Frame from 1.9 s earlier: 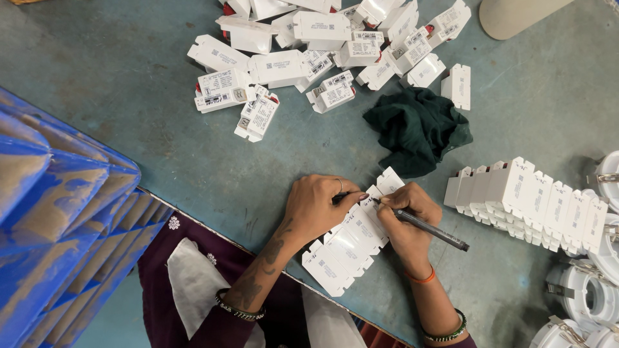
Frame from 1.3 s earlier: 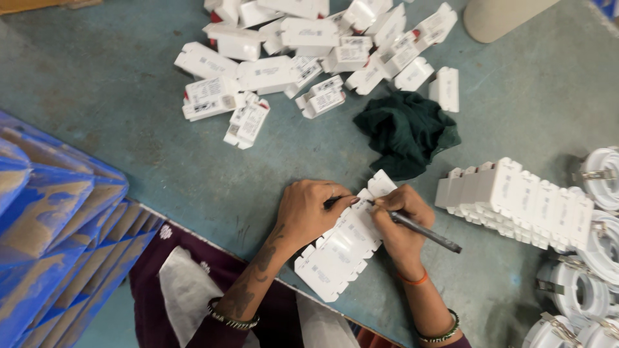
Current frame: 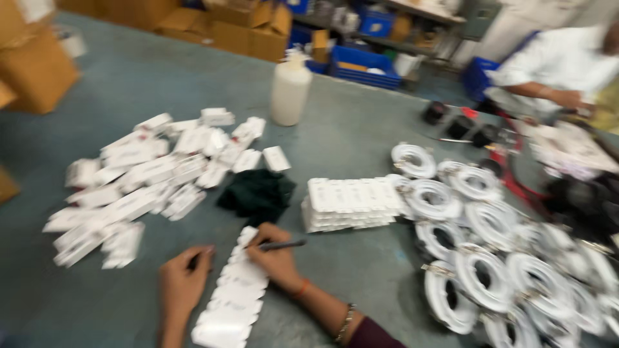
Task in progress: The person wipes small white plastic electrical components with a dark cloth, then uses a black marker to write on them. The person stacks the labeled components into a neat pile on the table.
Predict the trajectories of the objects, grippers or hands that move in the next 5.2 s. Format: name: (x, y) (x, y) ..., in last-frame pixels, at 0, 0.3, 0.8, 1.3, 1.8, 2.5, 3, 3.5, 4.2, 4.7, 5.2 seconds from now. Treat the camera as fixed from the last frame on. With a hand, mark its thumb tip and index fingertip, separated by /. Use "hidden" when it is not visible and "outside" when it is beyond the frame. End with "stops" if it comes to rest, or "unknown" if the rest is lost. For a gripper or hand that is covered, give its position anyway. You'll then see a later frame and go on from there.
black marker: (279, 246) (304, 232) (301, 231) (299, 235) (300, 236) (301, 235) (301, 236) (299, 237) (269, 247) (264, 245) (260, 244)
black marker cap: (193, 262) (207, 254) (237, 240) (241, 241) (241, 242) (241, 242) (240, 242) (235, 242) hidden hidden hidden
left hand: (210, 247)/(211, 244) (225, 242)/(224, 246) (252, 235)/(250, 234) (254, 236)/(252, 236) (254, 235)/(253, 236) (255, 235)/(253, 238) (254, 235)/(253, 238) (250, 234)/(249, 235) (221, 254)/(220, 248) unknown
right hand: (250, 248)/(255, 249) (276, 229)/(275, 230) (273, 238)/(274, 236) (270, 242)/(272, 241) (271, 242)/(272, 242) (273, 241)/(275, 240) (273, 241)/(276, 241) (270, 242)/(274, 242) (238, 252)/(248, 252) unknown

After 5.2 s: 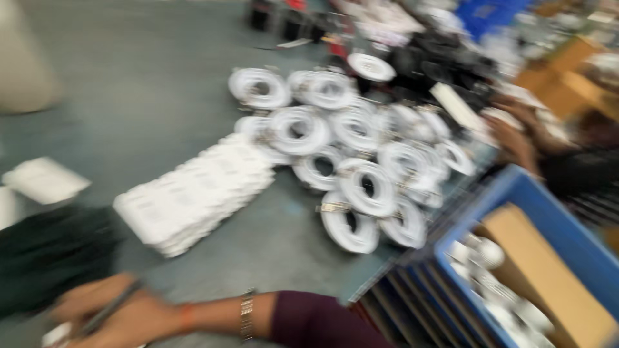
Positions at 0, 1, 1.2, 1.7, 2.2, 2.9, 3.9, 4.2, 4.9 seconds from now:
black marker: (111, 306) (156, 268) (156, 268) (155, 270) (158, 267) (160, 264) (160, 261) (162, 257) (158, 271)
black marker cap: hidden (58, 344) (59, 344) (57, 344) (58, 345) (61, 343) (61, 344) (57, 343) outside
left hand: (89, 312)/(81, 307) (78, 320)/(78, 314) (79, 318)/(78, 314) (78, 318)/(79, 313) (79, 318)/(78, 314) (80, 318)/(80, 312) (79, 319)/(79, 313) (77, 318)/(77, 314) outside
right hand: outside/(60, 325) (117, 300)/(126, 295) (118, 298)/(126, 294) (115, 300)/(125, 296) (117, 296)/(126, 293) (120, 294)/(129, 290) (122, 289)/(130, 289) (122, 283)/(126, 284) (98, 311)/(83, 310)

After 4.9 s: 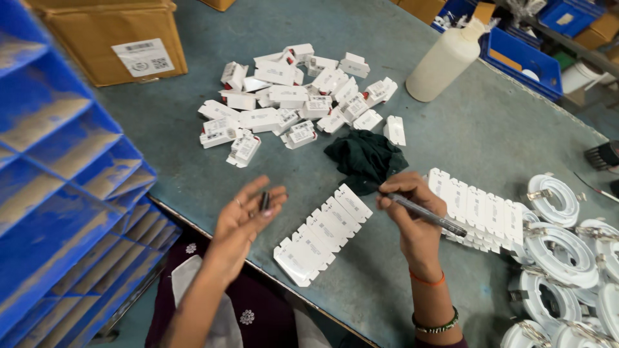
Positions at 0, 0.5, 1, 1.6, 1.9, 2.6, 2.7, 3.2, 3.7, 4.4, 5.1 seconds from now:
black marker: (424, 214) (349, 221) (333, 236) (415, 238) (386, 261) hidden hidden hidden hidden (390, 267) (390, 267)
black marker cap: (264, 202) (287, 244) (300, 264) (372, 283) (399, 291) hidden hidden hidden hidden (399, 287) (399, 287)
row of white plastic components: (323, 235) (323, 235) (323, 235) (323, 235) (323, 235) (316, 235) (316, 235) (307, 227) (307, 222) (468, 206) (464, 206)
left hand: (271, 213)/(270, 184) (285, 252)/(294, 227) (297, 270)/(289, 226) (284, 253)/(290, 238) (255, 298)/(259, 285) (317, 320)/(279, 263) (316, 318)/(278, 263) (291, 289)/(262, 238) (285, 289)/(260, 225) (429, 255)/(424, 182) (427, 231)/(425, 179)
right hand: (384, 199)/(383, 192) (325, 229)/(323, 225) (303, 260)/(308, 257) (400, 258)/(416, 266) (379, 268)/(395, 260) (356, 200)/(353, 198) (356, 199)/(353, 197) (356, 205)/(354, 203) (363, 207)/(365, 205) (542, 215)/(534, 216) (537, 222)/(522, 235)

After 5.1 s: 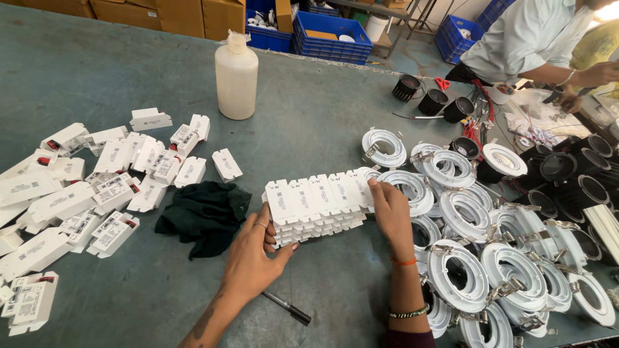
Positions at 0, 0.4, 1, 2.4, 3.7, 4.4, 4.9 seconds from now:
small white plastic component: (33, 303) (33, 303) (33, 303) (33, 303) (96, 294) (213, 288) (208, 280)
small white plastic component: outside outside outside outside outside (110, 345) (161, 347)
left hand: (294, 248)/(268, 200) (237, 246)/(235, 235) (248, 226)/(248, 219) (251, 227)/(257, 217) outside (111, 344)/(80, 318) (155, 335)/(125, 345)
right hand: (374, 180)/(373, 194) (393, 216)/(371, 215) (373, 213)/(356, 206) (389, 222)/(380, 215) (86, 335)/(91, 319) (204, 293)/(214, 271) (207, 297)/(200, 268)

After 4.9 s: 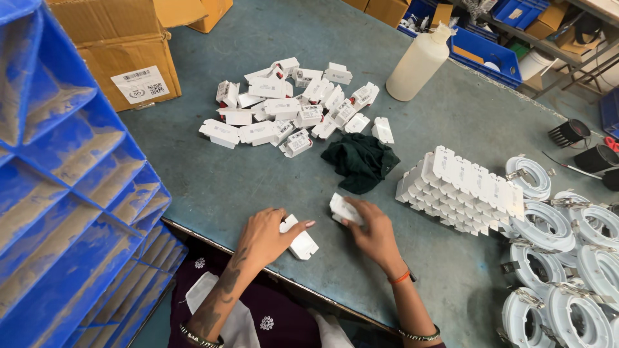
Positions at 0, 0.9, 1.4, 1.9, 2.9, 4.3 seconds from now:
dark green cloth: (360, 160) (360, 160) (360, 160) (360, 160) (324, 191) (359, 185)
small white plastic component: (346, 210) (305, 235) stops
small white plastic component: (299, 238) (301, 254) (302, 251) (300, 253) stops
small white plastic component: (309, 115) (309, 115) (304, 113) (325, 163) hidden (320, 195)
left hand: (313, 224)/(284, 222) (308, 275)/(304, 199) (304, 273)/(305, 220) (304, 274)/(303, 219) (317, 201)/(312, 177) (327, 204)/(325, 178)
right hand: (345, 220)/(347, 197) (316, 217)/(309, 203) (298, 123)/(290, 90) (321, 174)/(318, 150) (316, 178)/(329, 162) (355, 157)/(367, 155)

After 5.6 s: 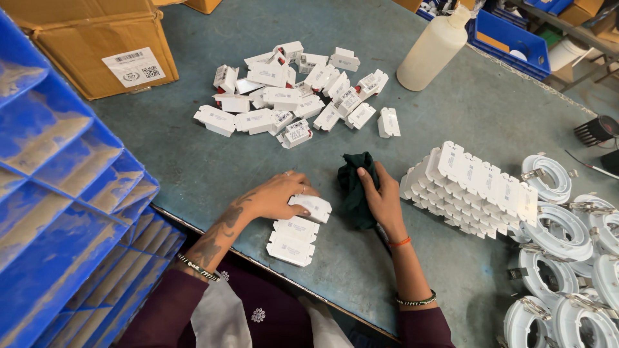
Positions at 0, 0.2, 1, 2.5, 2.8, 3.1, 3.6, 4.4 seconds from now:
small white plastic component: (295, 133) (295, 133) (295, 133) (295, 133) (295, 133) (302, 133) (319, 139) (308, 188)
left hand: (306, 214)/(319, 198) (307, 211)/(317, 202) (326, 233)/(328, 210) (308, 209)/(315, 200) (310, 202)/(312, 192) (316, 141)/(315, 113) (327, 144)/(344, 109) (306, 196)/(313, 174)
right hand: (359, 168)/(366, 172) (351, 174)/(359, 177) (346, 173)/(351, 178) (347, 173)/(355, 182) (347, 172)/(352, 179) (347, 172)/(351, 175) (348, 172)/(350, 177) (354, 169)/(347, 170)

